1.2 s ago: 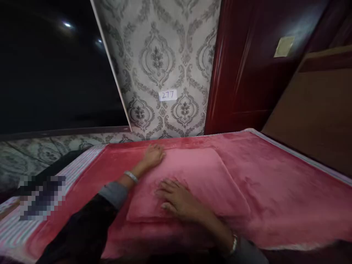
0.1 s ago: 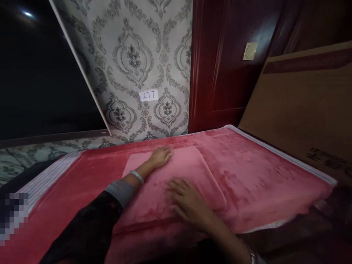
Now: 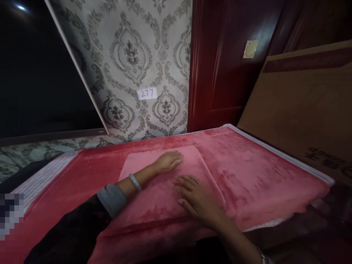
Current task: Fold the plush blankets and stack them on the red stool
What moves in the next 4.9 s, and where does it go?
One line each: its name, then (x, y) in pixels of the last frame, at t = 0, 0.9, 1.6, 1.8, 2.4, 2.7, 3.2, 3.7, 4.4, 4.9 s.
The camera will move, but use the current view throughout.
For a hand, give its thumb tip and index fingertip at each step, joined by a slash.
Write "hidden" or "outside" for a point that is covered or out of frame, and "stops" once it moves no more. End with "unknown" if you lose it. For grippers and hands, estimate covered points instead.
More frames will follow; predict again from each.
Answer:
left hand: (179, 161)/(183, 158) (193, 153)/(191, 147) (211, 164)/(212, 161) (210, 160)/(212, 157) (159, 183)/(158, 170) (140, 195)/(142, 181) (172, 217)/(173, 195) (183, 224)/(182, 201) (139, 208)/(144, 194) unknown
right hand: (177, 202)/(170, 190) (180, 206)/(173, 191) (195, 199)/(188, 186) (195, 198)/(188, 185) (197, 197)/(193, 183) (203, 199)/(198, 184) (189, 197)/(182, 184) (190, 195)/(185, 181) (213, 261)/(171, 232) (146, 218)/(144, 185)

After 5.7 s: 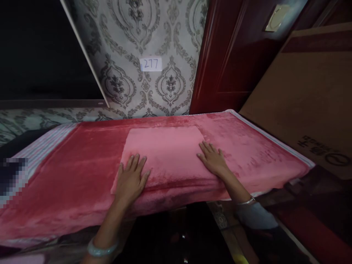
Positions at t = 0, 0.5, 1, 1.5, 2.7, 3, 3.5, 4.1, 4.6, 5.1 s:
left hand: (146, 170)/(145, 158) (153, 173)/(154, 161) (134, 178)/(131, 164) (123, 191)/(122, 171) (109, 182)/(117, 169) (116, 184)/(122, 165) (172, 182)/(183, 165) (167, 189)/(179, 168) (172, 186)/(186, 167) (117, 186)/(127, 168)
right hand: (199, 153)/(200, 145) (156, 175)/(153, 162) (187, 171)/(187, 157) (208, 181)/(208, 163) (217, 170)/(210, 156) (215, 164)/(209, 151) (215, 175)/(211, 162) (212, 181)/(207, 165) (215, 181)/(209, 166) (212, 172)/(209, 159)

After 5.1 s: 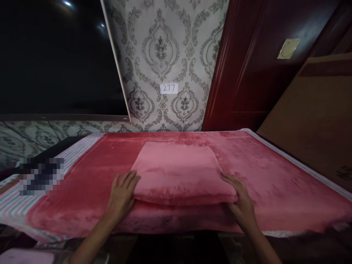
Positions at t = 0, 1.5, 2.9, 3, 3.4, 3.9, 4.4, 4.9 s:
right hand: (225, 193)/(221, 179) (190, 154)/(192, 147) (203, 150)/(204, 144) (197, 155)/(199, 146) (206, 179)/(206, 168) (186, 181)/(184, 165) (187, 188)/(189, 173) (207, 179)/(207, 165)

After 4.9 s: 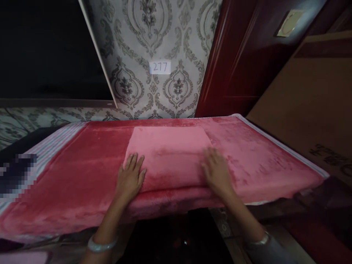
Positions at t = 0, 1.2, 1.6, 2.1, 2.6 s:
left hand: (143, 169)/(142, 158) (155, 138)/(154, 129) (158, 139)/(156, 133) (149, 135)/(142, 131) unknown
right hand: (202, 165)/(201, 152) (168, 139)/(167, 130) (175, 137)/(175, 132) (195, 136)/(197, 132) (207, 151)/(202, 147)

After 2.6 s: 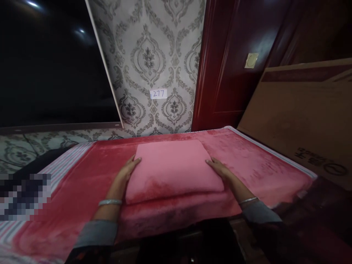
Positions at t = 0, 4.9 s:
folded pink plush blanket: (173, 169) (196, 164)
right hand: (205, 161)/(201, 157) (218, 168)/(214, 164)

